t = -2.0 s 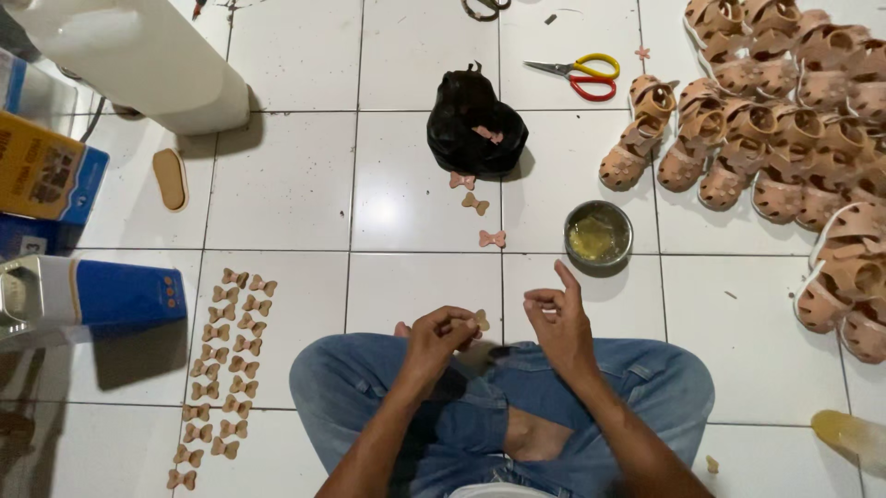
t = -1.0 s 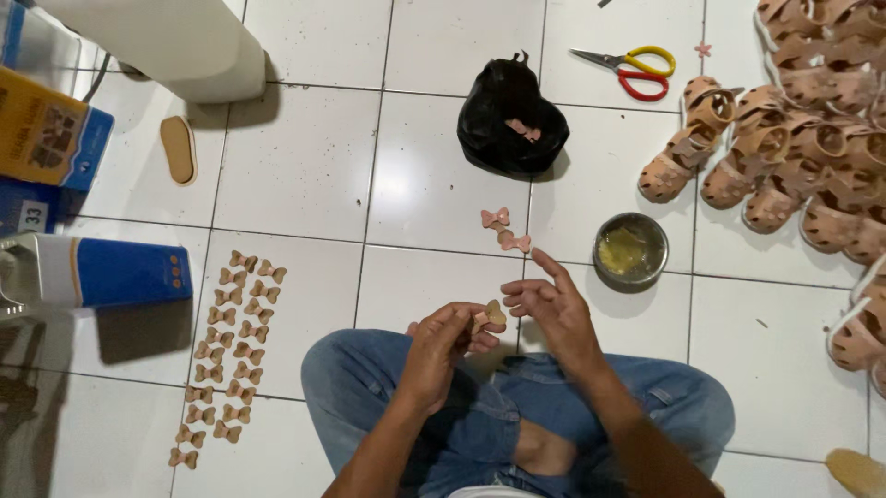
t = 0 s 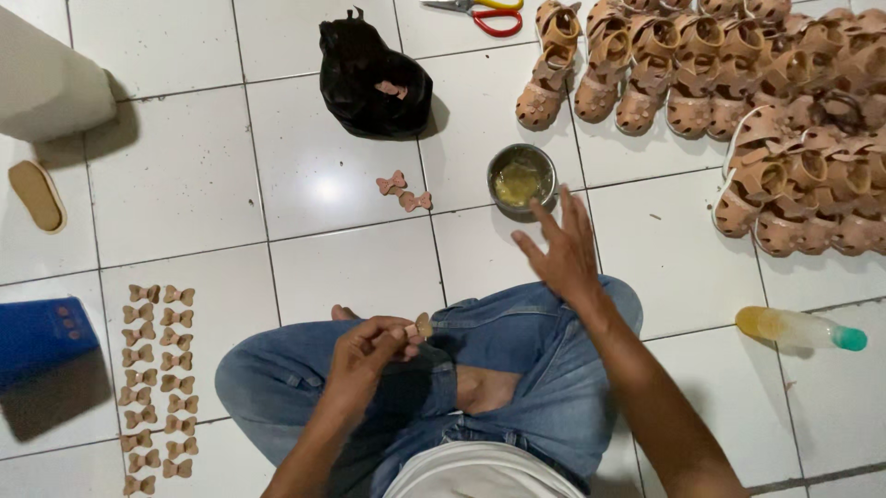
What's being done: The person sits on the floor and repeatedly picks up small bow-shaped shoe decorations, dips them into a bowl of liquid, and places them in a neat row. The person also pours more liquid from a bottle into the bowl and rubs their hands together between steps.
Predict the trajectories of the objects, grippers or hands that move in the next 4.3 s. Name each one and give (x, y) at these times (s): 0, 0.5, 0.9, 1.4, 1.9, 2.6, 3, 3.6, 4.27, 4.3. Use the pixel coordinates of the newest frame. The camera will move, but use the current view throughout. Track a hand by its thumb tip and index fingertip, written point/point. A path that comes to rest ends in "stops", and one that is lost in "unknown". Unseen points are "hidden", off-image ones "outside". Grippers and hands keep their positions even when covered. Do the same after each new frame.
small pink and tan bow decoration: (417, 329) (382, 319) (394, 305) (413, 285) (431, 301) (425, 308) (409, 300) (359, 306) (389, 284) (390, 281)
left hand: (400, 328)/(414, 326) (370, 326)/(381, 317) (382, 312)/(391, 302) (393, 288)/(412, 284) (411, 302)/(433, 296) (408, 317)/(423, 296) (385, 309)/(403, 292) (342, 311)/(360, 304) (366, 292)/(388, 284) (367, 291)/(389, 283)
right hand: (513, 236)/(530, 200) (496, 206)/(513, 175) (496, 214)/(512, 197) (525, 196)/(523, 196) (443, 287)/(449, 237) (450, 332)/(423, 314) (452, 338)/(429, 314) (497, 219)/(514, 201) (508, 222)/(524, 222) (507, 224)/(522, 227)

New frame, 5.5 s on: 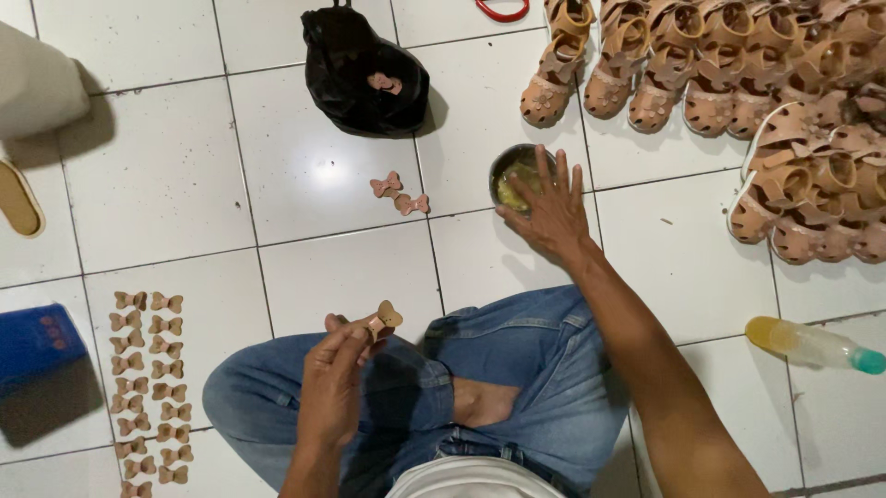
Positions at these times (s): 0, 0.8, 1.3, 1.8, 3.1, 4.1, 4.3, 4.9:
small pink and tan bow decoration: (382, 321) (385, 312) (409, 307) (413, 341) (403, 343) (369, 326) (368, 318) (377, 313)
left hand: (359, 332)/(380, 321) (366, 318)/(388, 310) (383, 315)/(409, 298) (399, 349)/(422, 330) (383, 350)/(411, 333) (353, 338)/(368, 326) (354, 331)/(364, 326) (357, 322)/(366, 316)
right hand: (491, 208)/(506, 170) (505, 214)/(516, 200) (466, 333)/(439, 315) (452, 352)/(419, 341) (443, 358)/(408, 337) (503, 206)/(525, 182) (500, 209)/(521, 192) (493, 222)/(505, 204)

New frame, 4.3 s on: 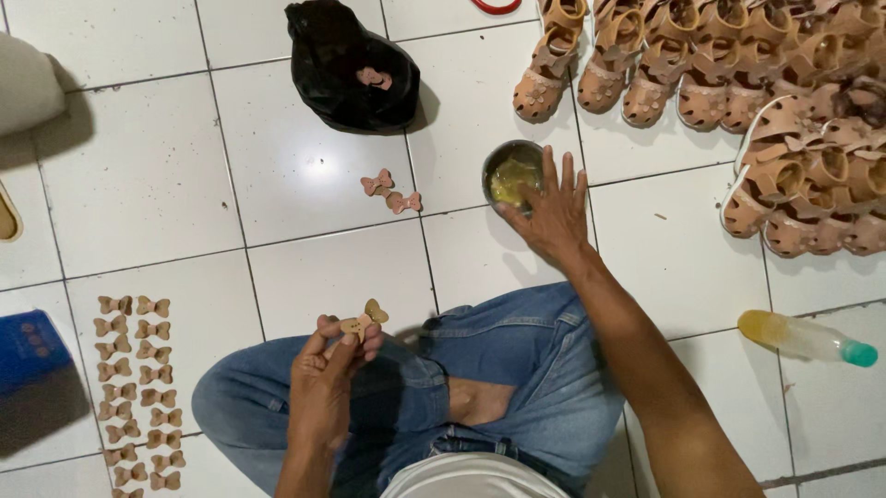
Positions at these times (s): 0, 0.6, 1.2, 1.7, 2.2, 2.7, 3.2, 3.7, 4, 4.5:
small pink and tan bow decoration: (364, 320) (373, 314) (387, 300) (404, 318) (401, 326) (404, 331) (358, 344) (349, 355) (344, 354) (191, 448)
left hand: (350, 333)/(361, 328) (353, 325)/(362, 318) (361, 308)/(381, 301) (385, 328)/(405, 310) (382, 338)/(401, 323) (380, 341)/(403, 321) (333, 352)/(359, 340) (317, 359)/(350, 341) (313, 360)/(340, 335) (181, 455)/(187, 447)
right hand: (496, 207)/(517, 189) (490, 220)/(501, 201) (505, 219)/(515, 207) (446, 340)/(410, 332) (449, 359)/(417, 352) (451, 363)/(417, 352) (427, 360)/(403, 336) (438, 382)/(415, 357) (411, 378)/(385, 353) (527, 222)/(531, 195)

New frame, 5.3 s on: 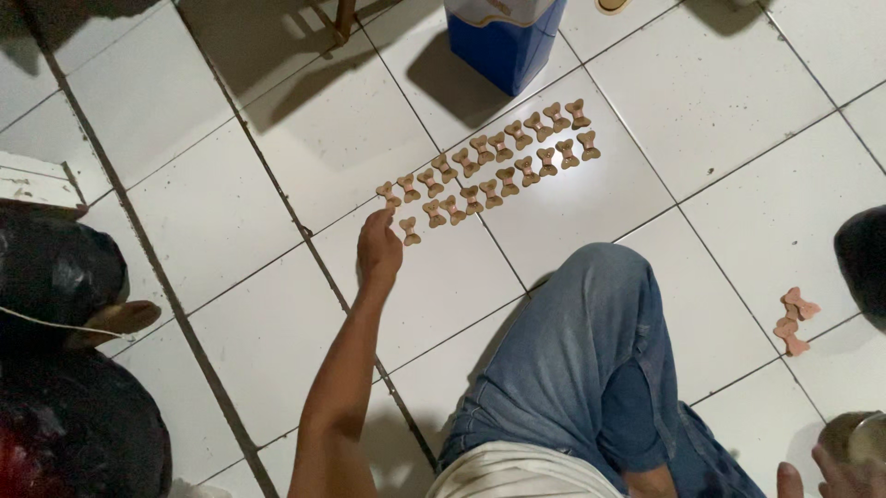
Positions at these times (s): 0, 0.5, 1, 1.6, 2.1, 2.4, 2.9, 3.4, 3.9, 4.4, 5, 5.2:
small pink and tan bow decoration: (792, 338) (792, 338) (792, 338) (792, 338) (792, 338) (792, 338) (775, 371) (719, 432) (615, 359) (640, 360) (830, 467) (838, 483)
left hand: (384, 222)/(391, 205) (406, 245)/(395, 234) (411, 250)/(395, 247) (458, 221)/(462, 230) (708, 327)/(684, 343) (670, 364)/(645, 369) (692, 363)/(687, 363) (708, 417)/(699, 420) (610, 347)/(605, 351) (635, 349)/(633, 349) (817, 449)/(813, 455) (836, 487)/(831, 480)
right hand: (781, 438)/(823, 428) (773, 442)/(825, 430) (770, 451)/(838, 442) (775, 496)/outside (745, 476)/(815, 484) (763, 402)/(830, 396) (764, 379)/(824, 372) (767, 478)/(829, 475) (798, 447)/(820, 432) (805, 444)/(811, 439) (831, 480)/outside (837, 491)/outside

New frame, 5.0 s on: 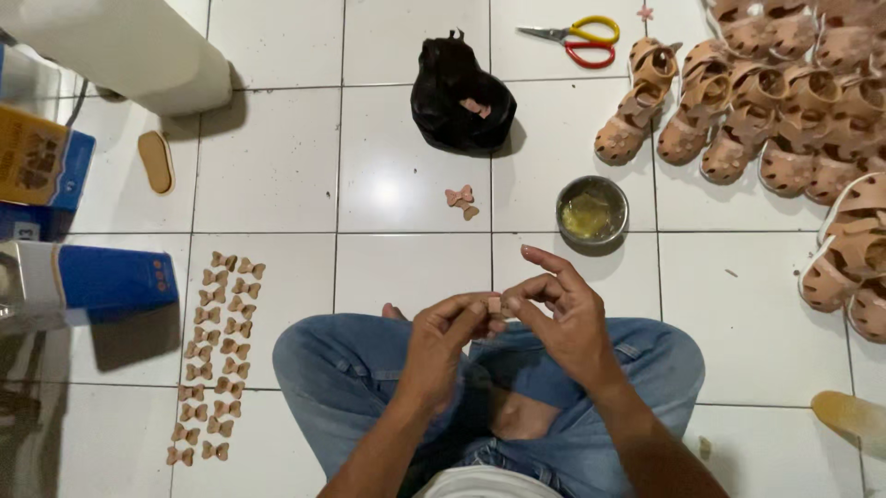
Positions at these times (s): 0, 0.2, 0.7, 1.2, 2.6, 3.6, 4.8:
small pink and tan bow decoration: (496, 304) (488, 320) (491, 340) (484, 337) (421, 318) (468, 309) (426, 315)
left hand: (478, 304)/(498, 299) (485, 327)/(497, 315) (472, 340)/(496, 338) (465, 339)/(489, 327) (410, 325)/(428, 324) (453, 318)/(473, 305) (407, 318)/(427, 306)
right hand: (515, 303)/(526, 251) (509, 314)/(524, 255) (518, 331)/(525, 281) (515, 364)/(486, 346) (558, 258)/(569, 231) (502, 337)/(474, 310) (563, 244)/(583, 224)

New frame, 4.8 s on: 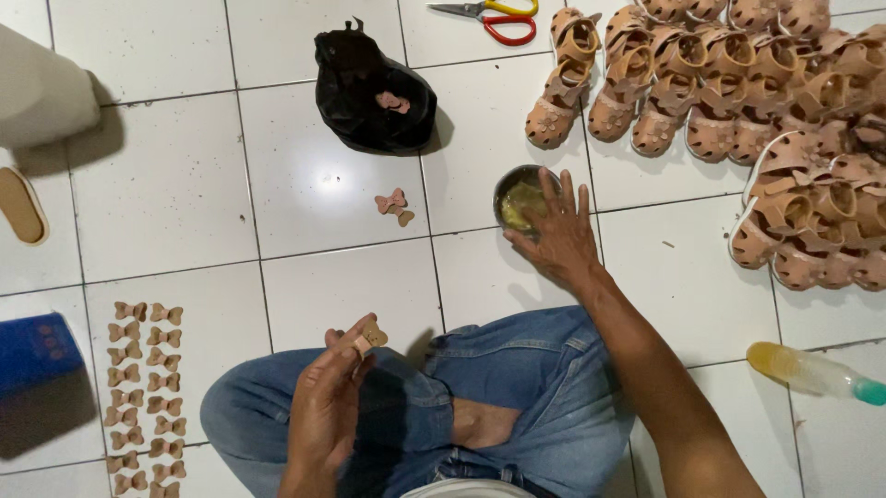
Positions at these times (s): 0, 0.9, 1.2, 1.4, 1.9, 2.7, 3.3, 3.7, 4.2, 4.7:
small pink and tan bow decoration: (367, 339) (411, 336) (402, 339) (411, 346) (361, 338) (378, 326) (385, 319) (406, 311) (405, 345) (404, 335)
left hand: (345, 347)/(367, 327) (397, 345)/(422, 329) (378, 349)/(406, 333) (389, 356)/(416, 338) (350, 355)/(366, 336) (363, 336)/(374, 329) (366, 329)/(378, 321) (383, 323)/(402, 311) (390, 354)/(410, 337) (380, 350)/(401, 339)
right hand: (504, 234)/(522, 209) (452, 349)/(415, 336) (458, 371)/(421, 360) (457, 362)/(419, 347) (520, 259)/(534, 221) (508, 232)/(516, 226) (499, 226)/(513, 213) (480, 334)/(460, 311) (445, 358)/(407, 349) (455, 368)/(417, 353)

